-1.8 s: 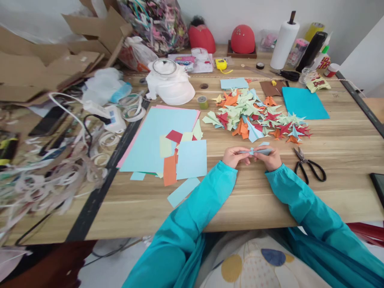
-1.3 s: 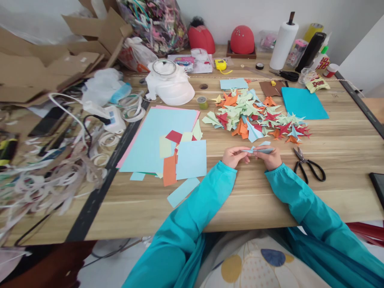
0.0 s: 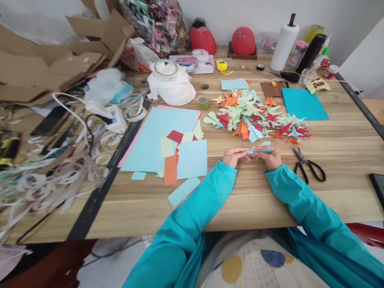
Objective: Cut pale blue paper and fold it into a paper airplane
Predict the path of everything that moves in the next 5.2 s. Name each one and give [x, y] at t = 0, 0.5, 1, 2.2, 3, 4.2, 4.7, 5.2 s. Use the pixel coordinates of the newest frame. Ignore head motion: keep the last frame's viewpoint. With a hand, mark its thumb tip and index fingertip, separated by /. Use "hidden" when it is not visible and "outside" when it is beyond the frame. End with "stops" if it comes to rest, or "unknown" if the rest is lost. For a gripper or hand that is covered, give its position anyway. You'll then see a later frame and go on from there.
left hand: [248, 153]/[250, 149] [248, 152]/[248, 148] [247, 152]/[248, 149] [253, 154]/[252, 151] [252, 156]/[249, 155] [255, 157]/[251, 158] [254, 156]/[251, 159] [251, 152]/[247, 157]
right hand: [253, 153]/[254, 150] [254, 152]/[255, 149] [254, 153]/[254, 150] [253, 154]/[254, 151] [252, 157]/[254, 155] [254, 156]/[255, 152] [254, 158]/[253, 154] [259, 153]/[261, 134]

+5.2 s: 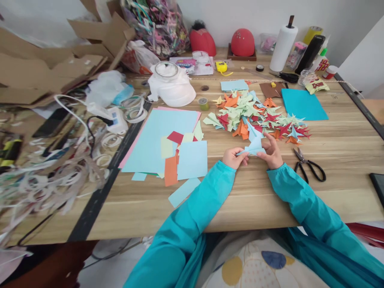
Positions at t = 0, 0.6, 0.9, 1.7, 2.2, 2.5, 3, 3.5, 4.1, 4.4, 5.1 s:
pale blue folded paper airplane: [254, 148] [257, 148] [257, 148] [253, 159] [253, 161] stops
right hand: [259, 153]/[261, 134] [253, 156]/[258, 140] [254, 154]/[259, 142] [252, 157]/[253, 149] [250, 160]/[251, 159] [251, 160]/[252, 160] [250, 163]/[252, 162] [250, 162]/[252, 161] [251, 160]/[251, 160] stops

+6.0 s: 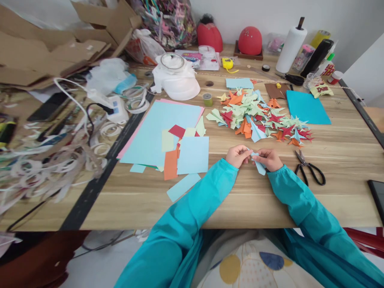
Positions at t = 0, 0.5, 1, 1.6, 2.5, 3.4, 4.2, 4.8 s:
pale blue folded paper airplane: [257, 162] [257, 161] [257, 161] [257, 160] [257, 156] stops
left hand: [254, 151]/[250, 155] [251, 147]/[250, 155] [253, 148]/[249, 156] [254, 150]/[248, 157] [257, 154]/[251, 156] [255, 156]/[252, 156] [255, 158]/[251, 159] [256, 159]/[251, 161]
right hand: [253, 159]/[254, 159] [253, 158]/[253, 159] [253, 159]/[253, 160] [255, 153]/[254, 153] [254, 158]/[257, 139] [254, 156]/[255, 154] [253, 159]/[252, 155] [253, 159]/[253, 158]

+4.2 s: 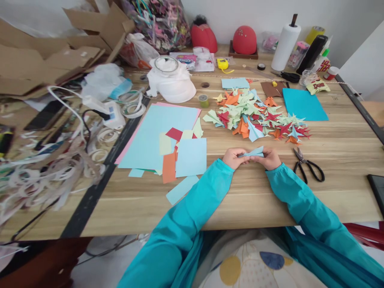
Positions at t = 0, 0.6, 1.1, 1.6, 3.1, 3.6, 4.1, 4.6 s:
right hand: [251, 159]/[250, 154] [251, 158]/[251, 157] [257, 149]/[254, 159] [251, 158]/[250, 157] [254, 152]/[255, 155] [252, 158]/[254, 159] [257, 148]/[253, 156] [262, 143]/[253, 154]

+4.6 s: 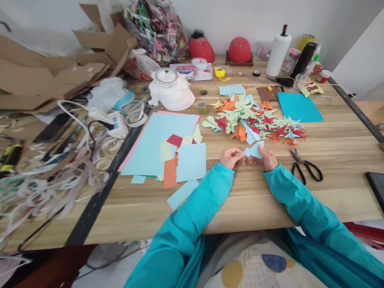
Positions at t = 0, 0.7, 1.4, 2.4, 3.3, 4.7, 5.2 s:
pale blue folded paper airplane: [254, 150] [256, 148] [258, 152] [242, 156] [240, 157] [242, 164] [240, 165]
left hand: [247, 154]/[244, 156] [244, 153]/[242, 153] [242, 151]/[241, 150] [247, 161]/[244, 150] [249, 162]/[247, 156] [240, 162]/[247, 159] [249, 169]/[250, 161]
right hand: [259, 146]/[251, 157] [256, 151]/[251, 154] [254, 154]/[251, 150] [251, 158]/[252, 157] [249, 161]/[250, 158] [251, 165]/[252, 165] [249, 167]/[246, 170]

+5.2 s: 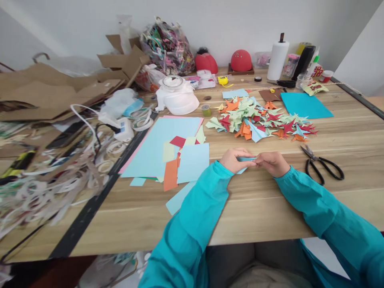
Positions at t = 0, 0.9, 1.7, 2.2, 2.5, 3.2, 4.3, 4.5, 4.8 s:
pale blue folded paper airplane: [247, 161] [252, 161] [251, 160] [250, 160] [252, 159] [251, 158] [254, 157] stops
left hand: [256, 165]/[257, 157] [256, 164]/[255, 162] [252, 161]/[252, 160] [253, 161]/[252, 162] [252, 159]/[251, 160] [255, 160]/[256, 159] [252, 158]/[248, 160] stops
right hand: [256, 162]/[253, 167] [254, 162]/[254, 161] [254, 161]/[250, 159] [255, 161]/[251, 162] [254, 160]/[252, 157] [258, 157]/[251, 156] [255, 159]/[251, 157] [255, 159]/[252, 158] [258, 159]/[254, 158]

